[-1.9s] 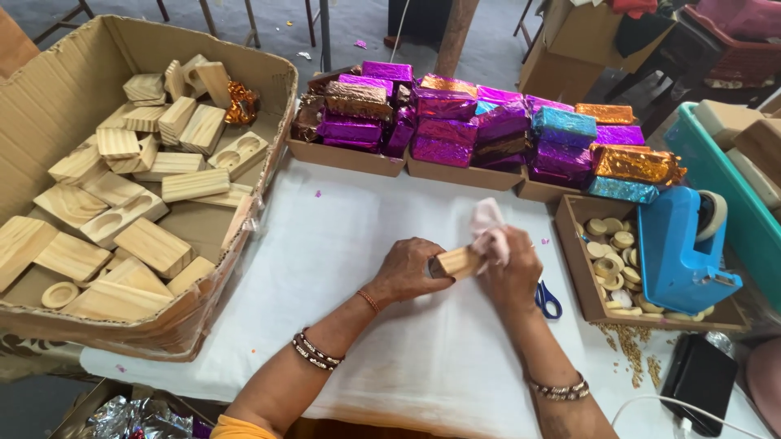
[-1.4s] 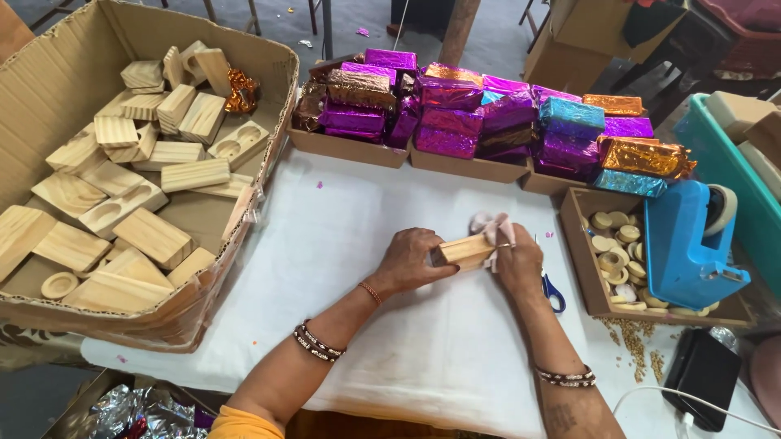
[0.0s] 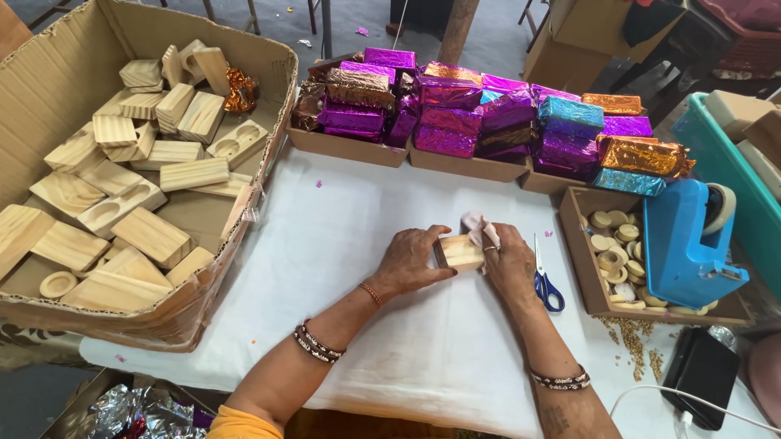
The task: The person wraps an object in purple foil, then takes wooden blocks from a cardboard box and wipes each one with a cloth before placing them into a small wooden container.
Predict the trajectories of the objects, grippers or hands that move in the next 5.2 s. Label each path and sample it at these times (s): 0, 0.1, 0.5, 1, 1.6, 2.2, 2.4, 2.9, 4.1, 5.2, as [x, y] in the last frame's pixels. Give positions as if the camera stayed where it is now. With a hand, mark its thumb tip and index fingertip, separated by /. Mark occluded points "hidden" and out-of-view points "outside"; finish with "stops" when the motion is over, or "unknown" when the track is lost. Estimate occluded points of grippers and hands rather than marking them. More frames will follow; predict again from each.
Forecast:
light wooden block: [460, 252] [463, 251] [488, 241] [465, 250] [467, 254] [465, 255] [470, 255] [457, 255] [444, 260] [460, 243]
pale pink cloth: [481, 230] [486, 229] [440, 237] [498, 222] [502, 227] [487, 231] [506, 231] [470, 239] [449, 231] [490, 234]
left hand: [454, 276]/[447, 234] [454, 277]/[449, 236] [451, 276]/[441, 249] [455, 277]/[442, 244] [455, 272]/[444, 237] [461, 268]/[441, 257] [460, 267]/[440, 257] [458, 276]/[444, 257] [456, 276]/[441, 252] [457, 258]/[443, 234]
right hand: [484, 234]/[491, 228] [491, 234]/[496, 227] [448, 259]/[446, 231] [503, 228]/[506, 223] [507, 227]/[508, 218] [495, 228]/[494, 218] [513, 227]/[512, 217] [474, 234]/[478, 235] [447, 256]/[457, 227] [491, 225]/[492, 227]

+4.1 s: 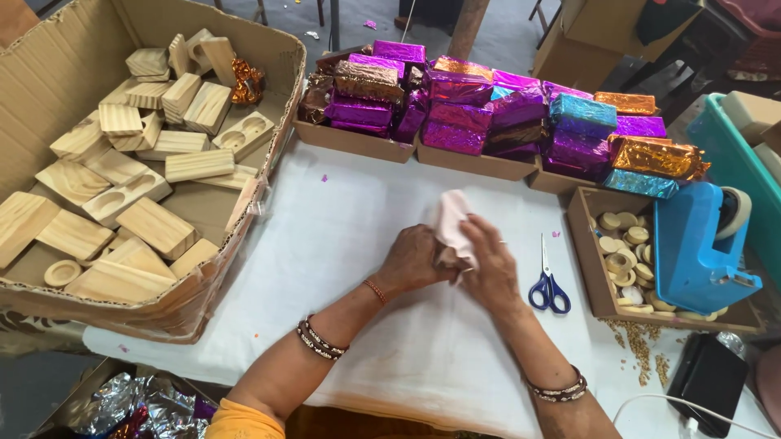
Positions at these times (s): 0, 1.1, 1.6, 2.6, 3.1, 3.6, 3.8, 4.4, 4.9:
light wooden block: [449, 257] [466, 240] [449, 250] [470, 253] [454, 252] [452, 254] [451, 256] [447, 257] [444, 258]
pale pink cloth: [455, 228] [497, 232] [460, 240] [500, 229] [470, 237] [433, 243] [464, 237] [443, 244] [459, 235]
left hand: [462, 274]/[446, 250] [462, 256]/[449, 231] [457, 268]/[448, 252] [459, 270]/[444, 252] [456, 266]/[445, 244] [459, 274]/[459, 246] [461, 278]/[456, 240] [459, 270]/[448, 225] [455, 263]/[443, 246]
right hand: [452, 253]/[463, 225] [497, 223]/[498, 225] [462, 240]/[466, 233] [506, 225]/[506, 233] [475, 233]/[476, 231] [445, 255]/[445, 231] [469, 240]/[468, 225] [447, 254]/[449, 229] [468, 240]/[476, 225]

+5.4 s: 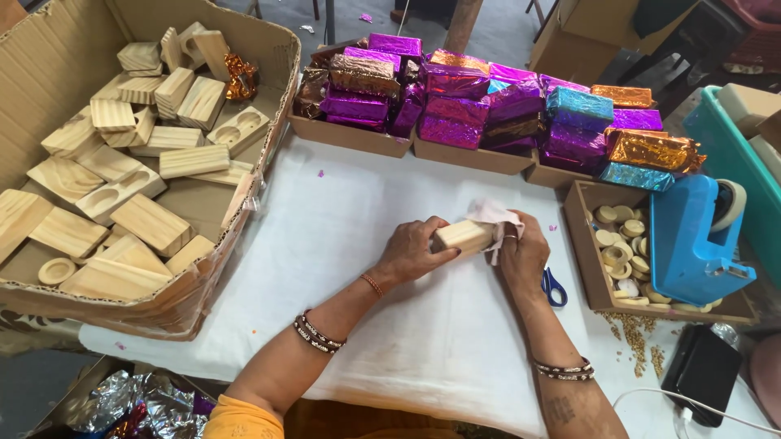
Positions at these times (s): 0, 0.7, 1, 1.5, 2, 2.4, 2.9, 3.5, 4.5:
light wooden block: [465, 237] [468, 247] [447, 258] [448, 252] [466, 245] [447, 259] [464, 242] [465, 241] hidden
pale pink cloth: [495, 222] [499, 221] [447, 238] [468, 235] [499, 227] [456, 239] [489, 224] [490, 224] [444, 234]
left hand: [457, 254]/[444, 230] [459, 256]/[447, 235] [442, 242]/[442, 229] [458, 272]/[446, 213] [460, 265]/[448, 229] [449, 239]/[441, 241] [453, 260]/[446, 239] [453, 264]/[449, 239] [453, 253]/[441, 235]
right hand: [512, 223]/[511, 211] [514, 215]/[510, 216] [454, 249]/[450, 229] [473, 236]/[486, 224] [506, 222]/[506, 222] [462, 238]/[459, 225] [501, 225]/[503, 216] [494, 222]/[490, 214] [441, 253]/[454, 220]

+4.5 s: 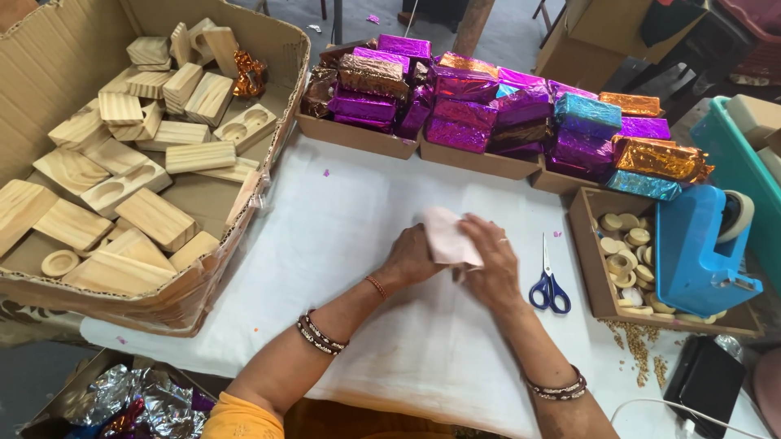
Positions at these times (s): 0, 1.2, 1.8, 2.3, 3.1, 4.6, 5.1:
light wooden block: hidden [469, 243] [434, 208] [453, 231] [440, 218] [445, 254] [461, 246]
pale pink cloth: [449, 238] [488, 231] [489, 236] [484, 241] [461, 233] [454, 239] [489, 226]
left hand: [457, 256]/[445, 239] [454, 253]/[465, 208] [440, 234]/[428, 207] [448, 237]/[441, 209] [422, 243]/[435, 198] [450, 269]/[448, 208] [457, 261]/[440, 221]
right hand: [446, 257]/[459, 224] [493, 223]/[492, 228] [507, 223]/[496, 224] [491, 229]/[481, 226] [464, 261]/[469, 231] [459, 252]/[459, 231] [492, 229]/[486, 223]

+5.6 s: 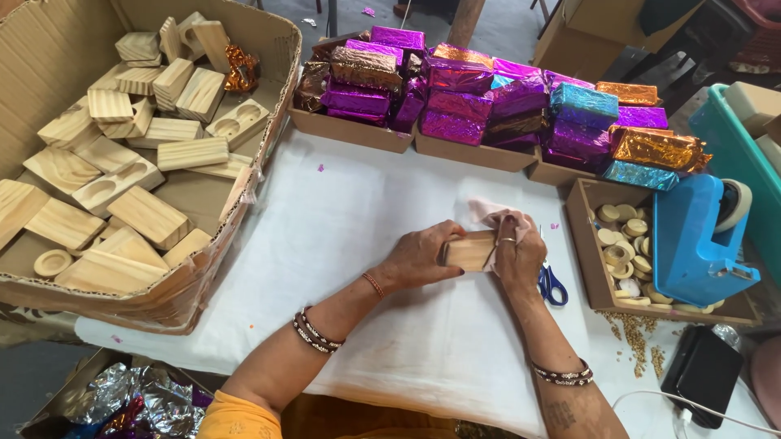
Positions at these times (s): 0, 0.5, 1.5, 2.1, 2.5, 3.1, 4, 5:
light wooden block: [470, 250] [457, 248] [468, 244] [461, 243] [455, 251] [468, 244] [445, 256] [454, 246]
pale pink cloth: [502, 221] [469, 230] [495, 224] [485, 232] [463, 226] [499, 220] [455, 240] [470, 234]
left hand: [461, 274]/[457, 239] [459, 271]/[449, 217] [456, 271]/[453, 207] [457, 269]/[448, 195] stops
right hand: [508, 215]/[497, 218] [476, 234]/[476, 232] [504, 218]/[497, 221] [486, 229]/[488, 226] [470, 234]/[484, 223] [510, 218]/[511, 216] [450, 251]/[458, 220] [474, 242]/[477, 226]

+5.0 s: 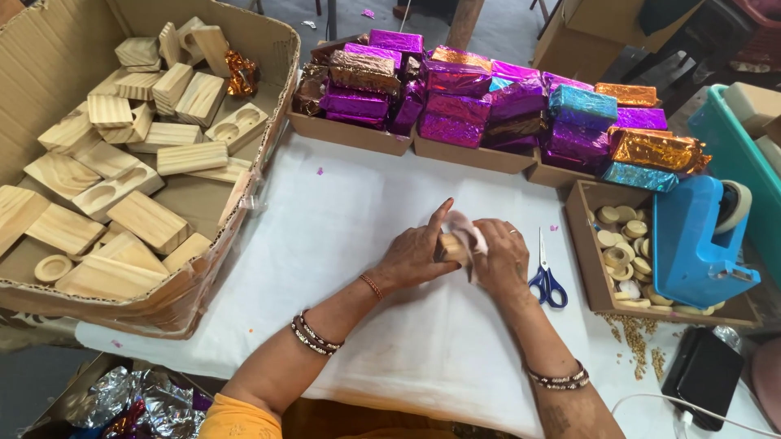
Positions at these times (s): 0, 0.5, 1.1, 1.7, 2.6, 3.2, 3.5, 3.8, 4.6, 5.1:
light wooden block: [451, 248] [462, 248] [466, 247] [457, 251] [466, 247] [460, 241] [455, 250] [445, 249] [458, 249] [467, 249]
pale pink cloth: [467, 235] [487, 229] [492, 229] [477, 237] [504, 230] [483, 239] [482, 237] [461, 237] [449, 241] [488, 226]
left hand: [458, 270]/[447, 198] [457, 271]/[450, 201] [457, 272]/[451, 203] [455, 271]/[449, 202] [456, 263]/[442, 202] [460, 250]/[447, 213] [457, 267]/[452, 222] [452, 274]/[448, 210] [465, 264]/[451, 242] [460, 273]/[451, 245]
right hand: [472, 243]/[474, 227] [484, 226]/[492, 223] [502, 219]/[491, 222] [473, 231]/[478, 228] [509, 223]/[503, 221] [489, 223]/[477, 229] [489, 225]/[482, 233] [454, 243]/[467, 229] [453, 248]/[460, 233] [502, 220]/[490, 234]

